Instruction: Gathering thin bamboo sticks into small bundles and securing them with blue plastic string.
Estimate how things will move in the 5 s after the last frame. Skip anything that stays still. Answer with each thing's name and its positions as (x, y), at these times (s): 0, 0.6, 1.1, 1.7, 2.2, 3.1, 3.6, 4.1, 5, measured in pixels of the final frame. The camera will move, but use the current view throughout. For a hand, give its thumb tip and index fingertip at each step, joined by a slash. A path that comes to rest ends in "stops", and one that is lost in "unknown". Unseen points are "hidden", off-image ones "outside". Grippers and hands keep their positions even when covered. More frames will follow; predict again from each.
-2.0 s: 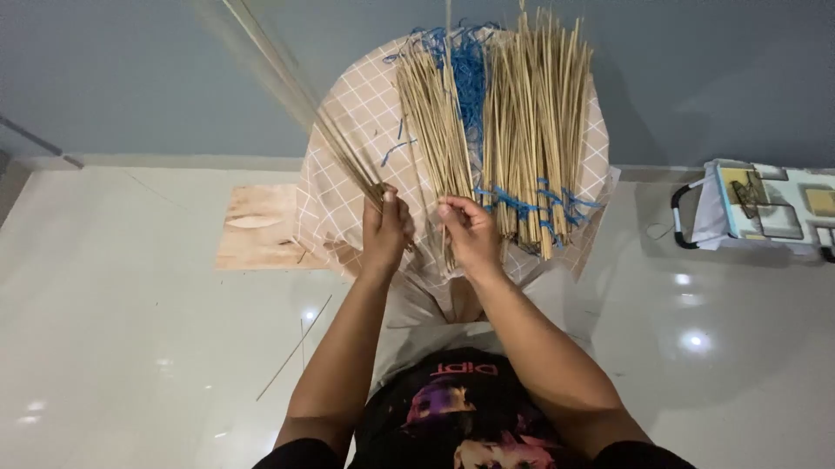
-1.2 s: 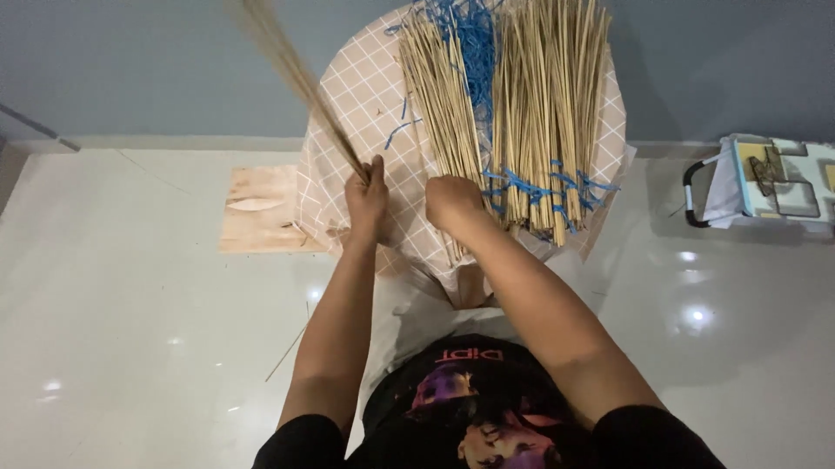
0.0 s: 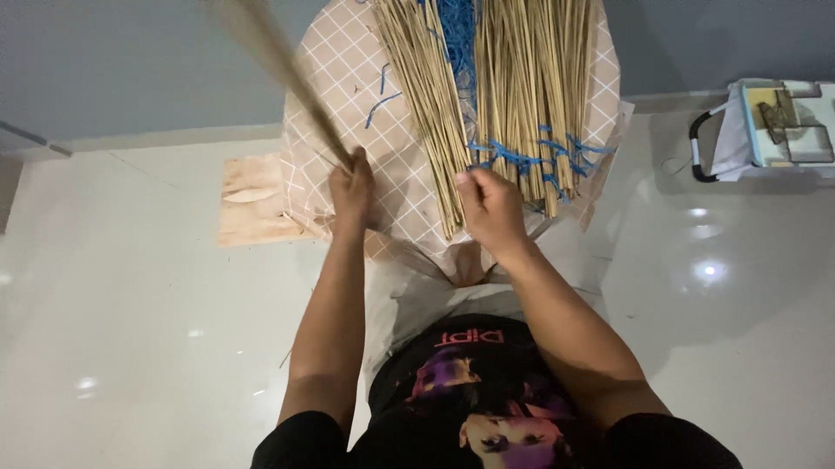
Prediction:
bundle of thin bamboo sticks: (304, 94) (319, 94) (325, 79) (330, 83) (235, 94) (314, 89) (246, 93) (268, 99) (201, 170)
left hand: (360, 152)/(371, 177) (369, 158)/(380, 181) (376, 154)/(384, 178) (399, 171)/(398, 171) (320, 142)/(330, 138) (394, 152)/(420, 163) (343, 141)/(357, 167) (366, 151)/(399, 179) (328, 185)/(367, 219)
right hand: (461, 177)/(460, 192) (444, 165)/(455, 170) (447, 162)/(458, 170) (419, 170)/(415, 167) (438, 171)/(444, 175) (410, 182)/(407, 177) (446, 173)/(450, 182) (405, 215)/(402, 170) (406, 223)/(386, 228)

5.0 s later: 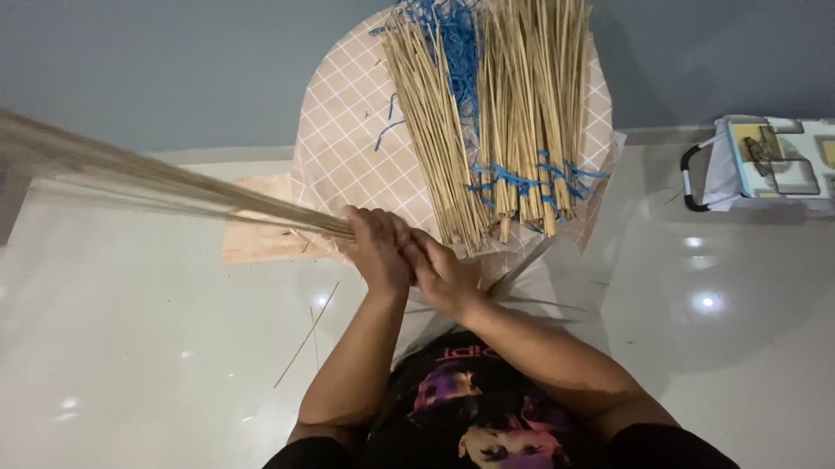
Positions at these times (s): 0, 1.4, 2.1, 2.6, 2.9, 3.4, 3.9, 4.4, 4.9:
bundle of thin bamboo sticks: (215, 193) (265, 155) (325, 308) (326, 320) (317, 311) (346, 247) (387, 272) (397, 294) (396, 303)
piece of blue plastic string: (386, 130) (386, 130) (386, 130) (386, 130) (374, 105) (399, 153) (465, 234) (501, 287) (500, 313)
left hand: (337, 207)/(375, 240) (383, 220)/(402, 235) (427, 259)/(421, 261) (366, 247)/(375, 267) (357, 240)/(367, 260) (400, 208)/(410, 215) (460, 227)/(475, 199) (486, 281)/(495, 262) (485, 306)/(500, 282)
right hand: (412, 244)/(392, 248) (405, 276)/(414, 298) (446, 250)/(446, 240) (407, 105)/(413, 105) (404, 106)/(406, 102) (437, 146)/(435, 141) (494, 264)/(486, 255) (504, 228)/(500, 225) (513, 263)/(499, 263)

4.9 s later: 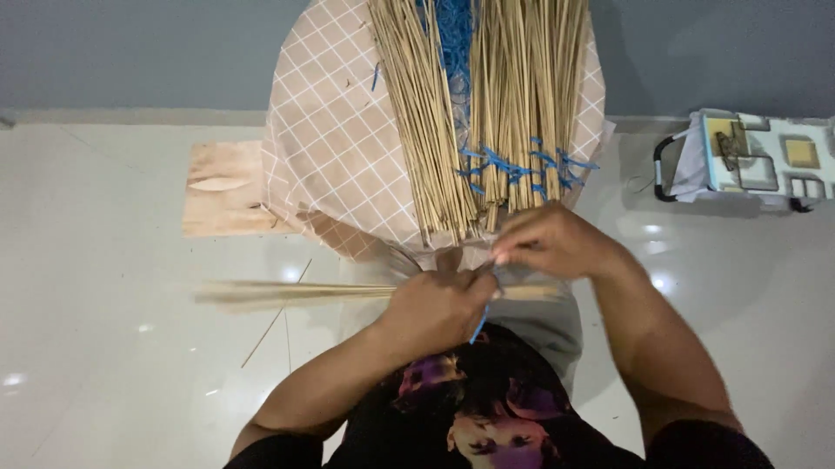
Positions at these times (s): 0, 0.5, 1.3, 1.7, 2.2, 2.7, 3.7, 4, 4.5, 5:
bundle of thin bamboo sticks: (378, 292) (330, 241) (423, 142) (420, 152) (420, 160) (424, 163) (424, 172) (421, 173) (417, 175) (422, 171)
piece of blue plastic string: (485, 306) (462, 281) (493, 249) (454, 225) (444, 221) (449, 234) (454, 232) (455, 239) (451, 242) (453, 234)
left hand: (469, 299)/(487, 275) (457, 266)/(463, 255) (481, 249)/(487, 225) (451, 231)/(449, 224) (449, 236)/(442, 212) (442, 223)/(443, 222) (456, 242)/(455, 237) (453, 248)/(450, 226) (447, 252)/(449, 239) (416, 237)/(422, 231)
right hand: (499, 256)/(485, 255) (463, 278)/(464, 285) (481, 244)/(480, 248) (481, 249)/(454, 225) (454, 239)/(451, 223) (464, 230)/(481, 205) (461, 238)/(454, 230) (466, 234)/(459, 232) (458, 241)/(453, 236) (484, 234)/(481, 233)

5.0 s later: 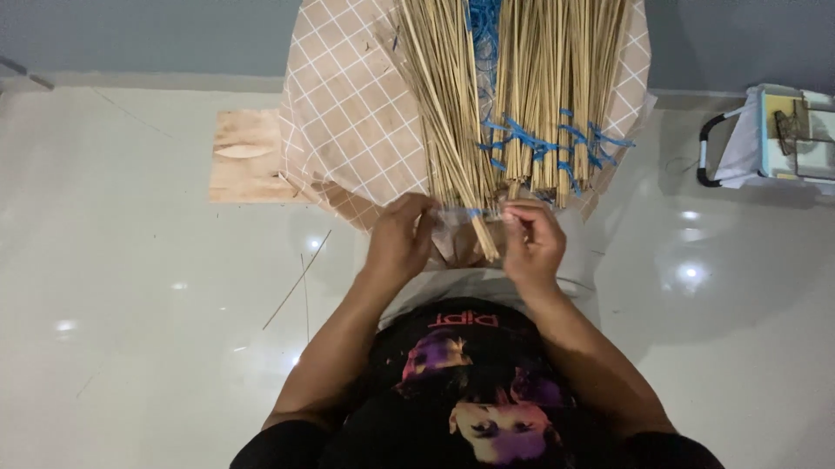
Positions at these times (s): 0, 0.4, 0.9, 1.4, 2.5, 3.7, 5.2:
bundle of thin bamboo sticks: (444, 141) (442, 138) (418, 144) (271, 21) (607, 57) hidden hidden
piece of blue plastic string: (472, 212) (475, 214) (449, 225) (353, 106) hidden hidden hidden
left hand: (433, 213)/(440, 207) (433, 218)/(439, 215) (448, 205)/(454, 210) (355, 113)/(354, 122) (447, 214)/(446, 197) (446, 130)/(427, 130) (391, 162)/(407, 172)
right hand: (507, 212)/(504, 211) (519, 207)/(517, 208) (518, 222)/(505, 206) (552, 234)/(536, 228) (614, 162)/(620, 132) (585, 234)/(563, 229) (554, 239)/(536, 245)

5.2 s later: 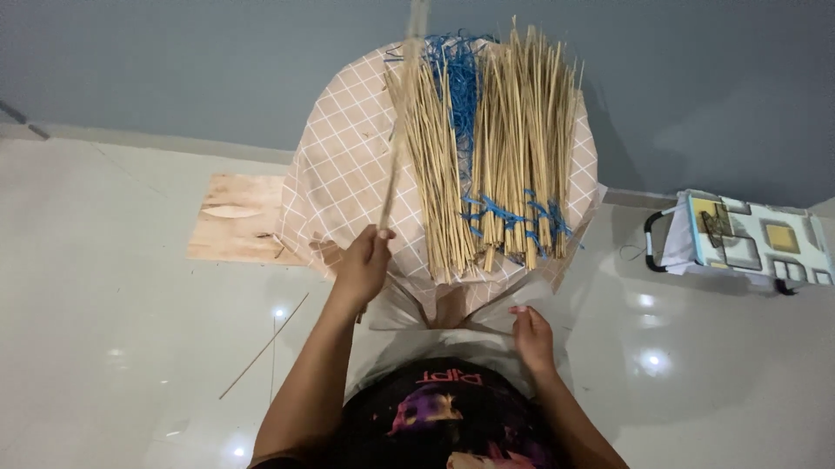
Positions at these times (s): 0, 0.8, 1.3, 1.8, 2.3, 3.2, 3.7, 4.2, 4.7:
bundle of thin bamboo sticks: (394, 163) (462, 170) (535, 196) (523, 200) (536, 207) (376, 187) (324, 104) (310, 123) (380, 140)
left hand: (384, 231)/(396, 240) (430, 262)/(441, 278) (417, 263)/(432, 274) (434, 274)/(448, 286) (448, 287)/(459, 305) (423, 246)/(417, 245) (366, 169)/(373, 196) (359, 198)/(365, 226) (430, 216)/(426, 213)
right hand: (523, 310)/(507, 315) (499, 237)/(485, 234) (488, 252)/(477, 256) (475, 259)/(467, 261) (465, 265)/(462, 269) (396, 300)/(397, 282) (450, 225)/(446, 220) (441, 208)/(452, 209) (460, 222)/(453, 225)

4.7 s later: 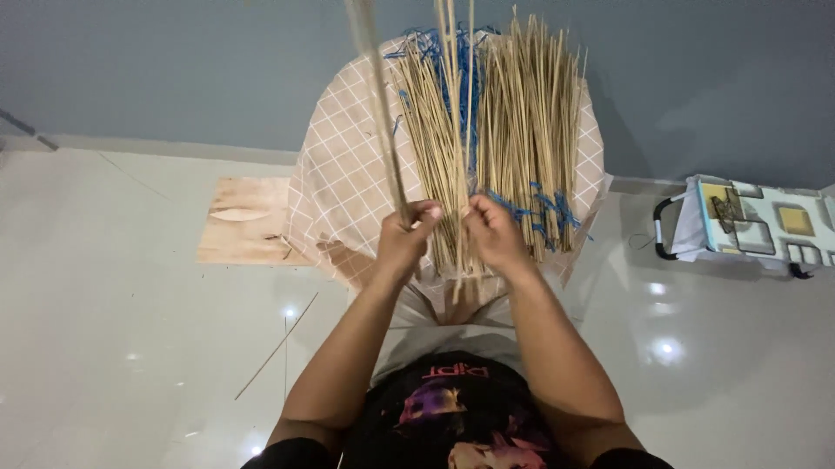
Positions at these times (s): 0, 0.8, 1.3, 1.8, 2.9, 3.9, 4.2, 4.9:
bundle of thin bamboo sticks: (386, 137) (357, 133) (357, 138) (340, 150) (313, 120) (276, 143) (301, 127) (253, 148)
left hand: (439, 211)/(435, 208) (441, 219)/(436, 216) (414, 208)/(416, 205) (409, 209)/(424, 213) (360, 180)/(360, 208) (389, 200)/(397, 195) (396, 198)/(414, 217) (369, 183)/(374, 207)
right hand: (469, 217)/(462, 220) (451, 218)/(443, 223) (456, 219)/(452, 223) (458, 223)/(448, 214) (430, 226)/(436, 224) (443, 225)/(431, 233) (421, 235)/(421, 234) (431, 242)/(436, 244)

